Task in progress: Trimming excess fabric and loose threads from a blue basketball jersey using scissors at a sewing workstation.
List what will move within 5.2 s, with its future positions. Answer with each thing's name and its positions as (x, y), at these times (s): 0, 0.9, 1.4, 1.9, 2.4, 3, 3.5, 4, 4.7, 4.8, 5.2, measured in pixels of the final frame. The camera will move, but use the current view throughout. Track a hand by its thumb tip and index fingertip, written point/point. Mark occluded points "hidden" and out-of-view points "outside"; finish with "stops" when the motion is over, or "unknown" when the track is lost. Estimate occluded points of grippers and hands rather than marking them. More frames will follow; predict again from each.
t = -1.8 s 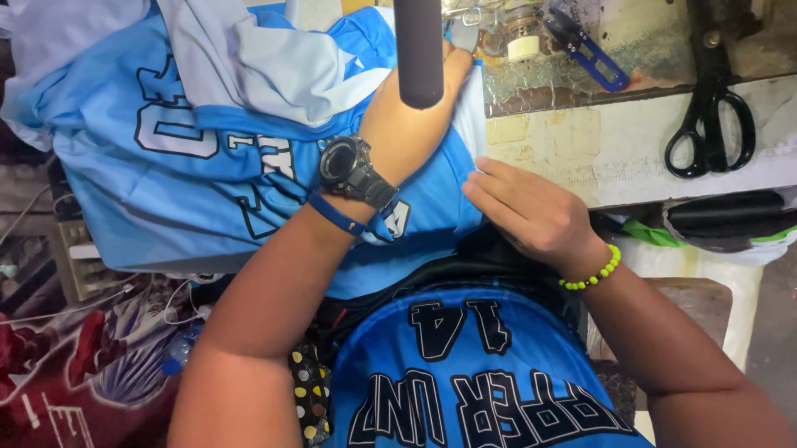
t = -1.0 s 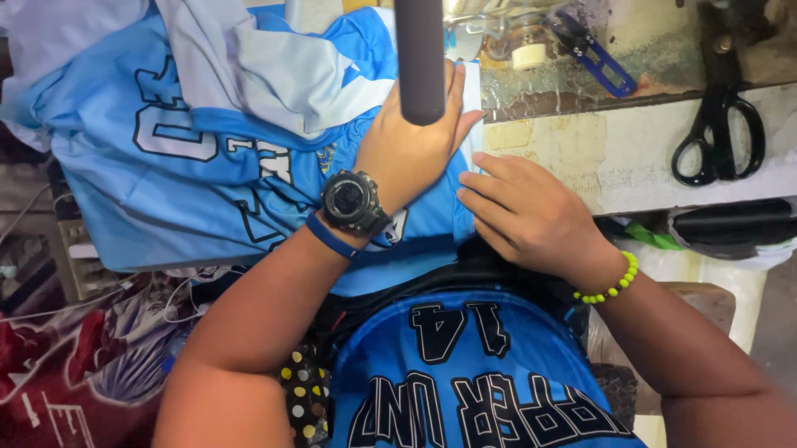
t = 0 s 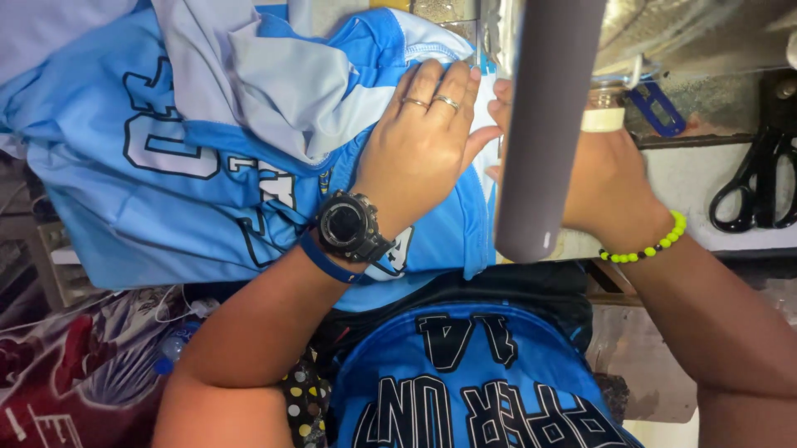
light blue and white jersey: (249, 159) (260, 161) (267, 169) (256, 188) (261, 190) (265, 191) (261, 183) (252, 154) (262, 152) stops
left hand: (496, 123)/(476, 64) (499, 117)/(492, 59) (482, 107)/(495, 55) (476, 177)/(479, 150) (475, 188)/(488, 163) (474, 193)/(490, 170) (473, 201)/(492, 168) (470, 140)/(491, 108) (486, 193)/(504, 131) (487, 193)/(505, 135) (491, 194)/(509, 142)

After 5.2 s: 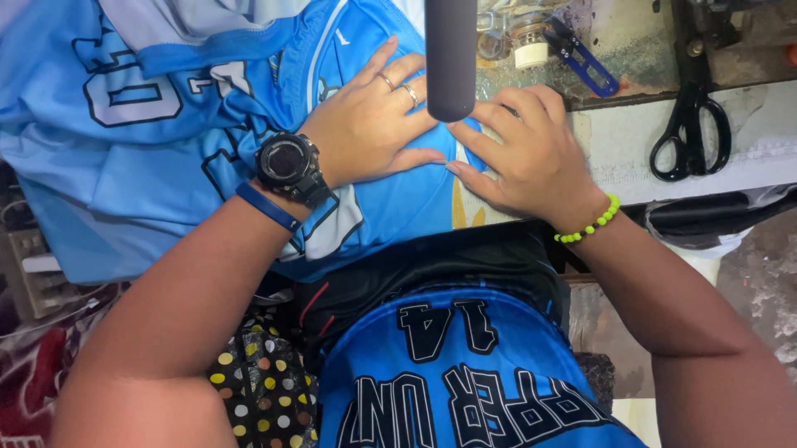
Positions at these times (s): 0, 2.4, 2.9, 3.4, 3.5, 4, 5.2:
light blue and white jersey: (224, 118) (238, 95) (178, 120) (180, 156) (172, 150) (181, 165) (169, 170)
large black scissors: (694, 93) (694, 93) (694, 93) (657, 134) (659, 138) (380, 274) (114, 204)
left hand: (443, 153)/(453, 102) (433, 57)/outside (319, 31)/outside (304, 86)/(263, 31) (316, 101)/(280, 38) (340, 145)/(299, 63) (333, 146)/(279, 64)

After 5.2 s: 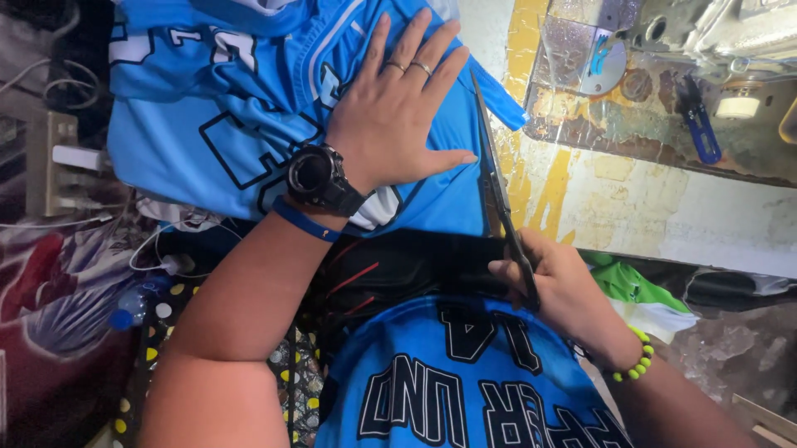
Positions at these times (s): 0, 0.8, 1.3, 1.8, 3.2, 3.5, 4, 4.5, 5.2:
light blue and white jersey: (286, 112) (288, 102) (301, 110) (300, 135) (320, 115) (312, 118) (322, 138) (313, 128) (317, 128)
large black scissors: (501, 199) (506, 186) (604, 327) (654, 364) (706, 336) (667, 362) (701, 354) (617, 343) (589, 302)
blue trim offcut: (501, 102) (501, 102) (497, 269) (509, 291) stops
left hand: (473, 149)/(464, 45) (470, 158)/(459, 32) (464, 253)/(477, 169) (530, 218)/(521, 209) (429, 71)/(407, 17) (412, 72)/(402, 70) (489, 177)/(479, 117) (480, 179)/(471, 115) (500, 195)/(483, 117)
right hand: (497, 269)/(508, 277) (500, 243)/(519, 257) (637, 317)/(625, 313) (596, 338)/(607, 328) (622, 336)/(639, 340) (607, 333)/(620, 339) (599, 332)/(612, 333) (565, 347)/(571, 353) (576, 351)/(588, 361)

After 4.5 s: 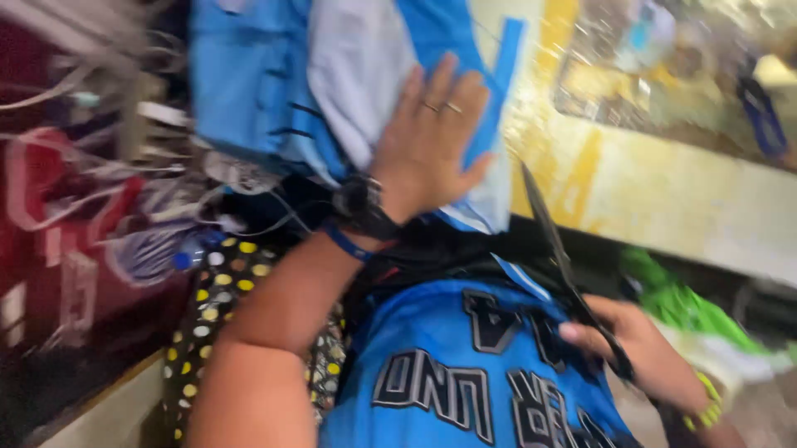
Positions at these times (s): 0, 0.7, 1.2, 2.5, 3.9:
light blue and white jersey: (342, 93) (346, 95) (347, 101) (343, 83) (347, 71)
large black scissors: (567, 274) (576, 284) (541, 243) (556, 235) (613, 264)
blue trim offcut: (508, 56) (508, 56) (508, 56) (508, 56) (551, 69)
left hand: (490, 153)/(484, 90) (507, 169)/(494, 92) (506, 172)/(492, 96) (509, 166)/(492, 87) (542, 108)/(528, 66)
right hand: (568, 336)/(575, 345) (579, 342)/(591, 354) (531, 307)/(538, 315) (534, 293)/(545, 308) (605, 327)/(613, 346)

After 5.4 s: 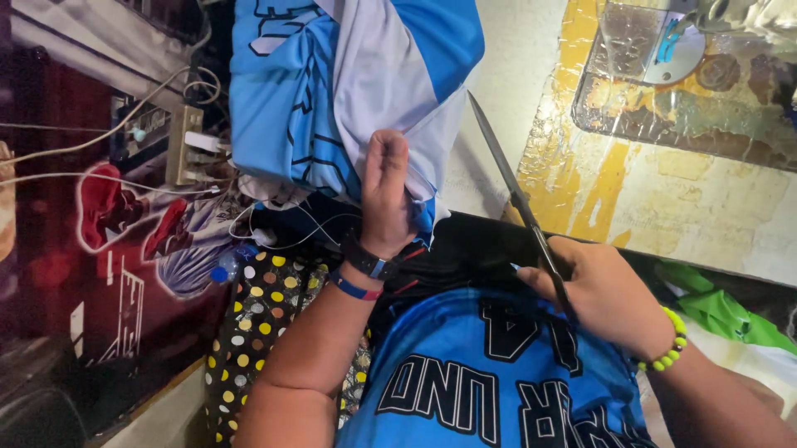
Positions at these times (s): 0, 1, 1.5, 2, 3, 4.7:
light blue and white jersey: (349, 100) (354, 88) (331, 80) (374, 123) (434, 114) (433, 99)
large black scissors: (526, 212) (595, 232) outside outside outside outside
left hand: (400, 147)/(409, 146) (415, 150)/(424, 141) (540, 11)/outside (436, 82)/(405, 7) (648, 186)/(626, 74) (473, 352)/(462, 327)
right hand: (527, 278)/(551, 293) (581, 297)/(601, 311) (768, 267)/(766, 286) (707, 300)/(717, 291) (667, 333)/(666, 322) outside

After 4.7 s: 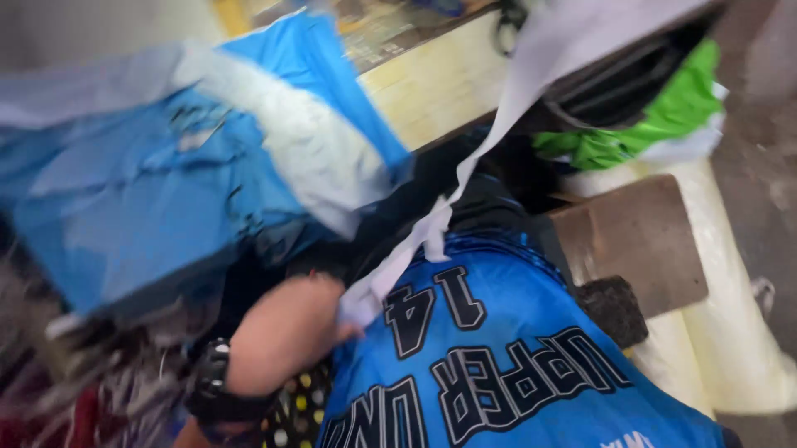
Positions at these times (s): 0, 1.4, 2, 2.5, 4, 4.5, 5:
light blue and white jersey: (199, 162) (199, 162) (199, 162) (158, 197) (169, 211) (169, 208) (175, 207)
long white fabric strip: (463, 180) (344, 155) (333, 128) (349, 163) (377, 184) (382, 192) (387, 200)
left hand: (371, 332)/(353, 319) (281, 74)/(279, 89) (294, 95)/(296, 98) (294, 98)/(295, 63) (339, 130)/(330, 93) (328, 121)/(326, 82) (333, 113)/(333, 86)
right hand: (643, 234)/(591, 221) (365, 167)/(356, 157) (352, 178)/(367, 153) (381, 177)/(338, 170) (357, 140)/(330, 89) (360, 120)/(335, 69) (365, 115)/(342, 60)

